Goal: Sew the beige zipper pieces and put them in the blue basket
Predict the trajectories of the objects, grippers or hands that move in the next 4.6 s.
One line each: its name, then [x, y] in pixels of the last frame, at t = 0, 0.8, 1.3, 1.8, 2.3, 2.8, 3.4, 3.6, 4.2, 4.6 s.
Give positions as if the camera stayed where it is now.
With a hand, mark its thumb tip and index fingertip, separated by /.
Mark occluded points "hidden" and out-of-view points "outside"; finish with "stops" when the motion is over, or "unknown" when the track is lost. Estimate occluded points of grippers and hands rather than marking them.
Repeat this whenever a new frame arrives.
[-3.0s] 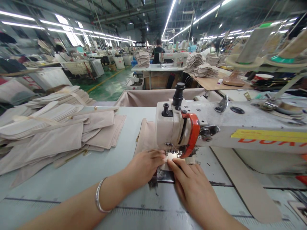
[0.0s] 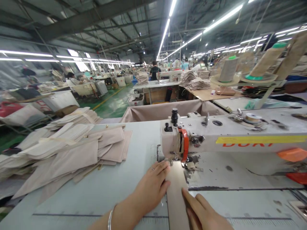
beige zipper piece: [107, 137] [115, 136] [98, 181] [115, 177] [138, 202] [161, 205] [163, 205] [165, 209] [164, 207] [159, 191]
rounded beige fabric strip: [177, 198] [178, 200] [179, 201] [181, 203] [181, 208] [189, 211] [190, 214] [190, 213] [189, 210] [187, 207]
left hand: [170, 183]/[174, 169] [94, 139]/[99, 142] [92, 169]/[106, 151] [127, 160]/[135, 147] [152, 169]/[156, 167] [169, 167]/[170, 169] [168, 164]/[170, 165] [170, 176]/[176, 173] [169, 181]/[176, 174] outside/[182, 223]

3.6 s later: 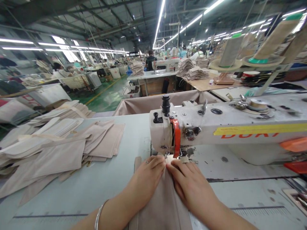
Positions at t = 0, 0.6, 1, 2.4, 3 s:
beige zipper piece: [157, 203] [157, 201] [152, 185] [147, 146] [146, 140]
rounded beige fabric strip: [182, 210] [182, 207] [180, 204] [171, 160] [170, 158]
left hand: [164, 170]/[170, 166] [162, 175]/[169, 168] [169, 229]/[174, 217] [163, 167]/[170, 168] [160, 158]/[166, 160]
right hand: [176, 178]/[167, 166] [178, 178]/[167, 165] [178, 177]/[168, 164] [178, 176]/[168, 164] [177, 174]/[168, 160]

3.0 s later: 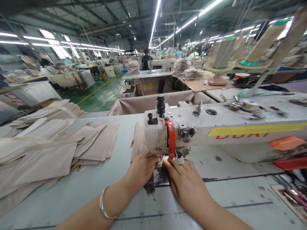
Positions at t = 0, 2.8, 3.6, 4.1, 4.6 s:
stack of rounded beige strips: hidden hidden hidden outside [232, 167]

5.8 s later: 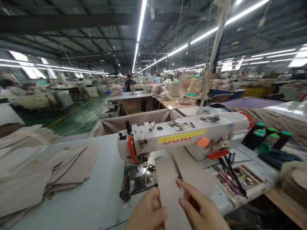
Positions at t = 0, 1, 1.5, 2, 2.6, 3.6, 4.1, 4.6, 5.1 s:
beige zipper piece: [19, 192] [19, 192] outside outside outside [120, 195] [120, 193] [118, 196] [119, 186]
rounded beige fabric strip: [170, 192] [141, 202] [141, 199] [141, 197] [142, 203] [147, 208] [148, 208] [147, 206] [146, 205]
left hand: [169, 201]/[164, 200] [134, 186]/[140, 174] [44, 178]/[53, 167] [33, 184]/[38, 174] [69, 202]/[69, 187] [134, 172]/[135, 174] [133, 170]/[134, 174] [135, 179]/[139, 174] [137, 216]/[142, 207]
right hand: [180, 197]/[176, 181] [152, 195]/[145, 186] unknown

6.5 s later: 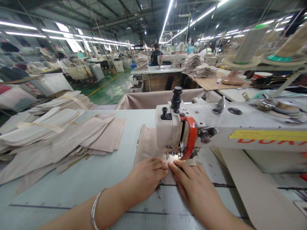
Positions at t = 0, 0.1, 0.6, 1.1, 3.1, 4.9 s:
beige zipper piece: [150, 148] [148, 143] [147, 135] [146, 138] [146, 116] [146, 116]
beige zipper piece: [70, 141] [70, 141] [70, 141] [70, 141] [70, 141] [42, 147]
rounded beige fabric strip: [171, 171] [171, 166] [171, 158] [166, 161] hidden hidden
left hand: [163, 175]/[171, 175] [163, 169]/[171, 171] [161, 156]/[166, 158] [160, 156]/[168, 158] [164, 177]/[171, 167] [78, 132]/[87, 122]
right hand: [177, 176]/[169, 164] [178, 176]/[169, 163] [178, 172]/[170, 159] [176, 173]/[170, 163] [187, 205]/[177, 183] [186, 188]/[176, 184]

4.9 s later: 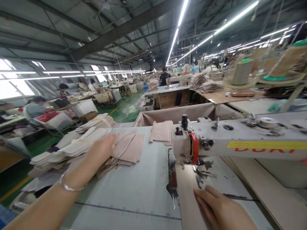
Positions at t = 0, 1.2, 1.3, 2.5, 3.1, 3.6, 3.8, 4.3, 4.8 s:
beige zipper piece: [103, 153] [174, 201] [174, 201] [173, 185] [171, 182] [171, 178] [172, 178] [171, 173] [169, 163]
rounded beige fabric strip: [189, 198] [202, 218] [202, 218] [201, 216] [200, 210] [200, 208] [201, 209] [196, 199] [190, 186]
left hand: [115, 145]/[119, 137] [181, 168]/[181, 170] [180, 167]/[181, 170] [188, 204]/[192, 195] [192, 220]/[195, 221] [191, 214]/[195, 216] [189, 211]/[194, 210] [187, 204]/[193, 205] [182, 193]/[188, 193]
right hand: [203, 196]/[194, 193] [193, 183]/[184, 169] [193, 184]/[185, 170] [195, 185]/[186, 174] stops

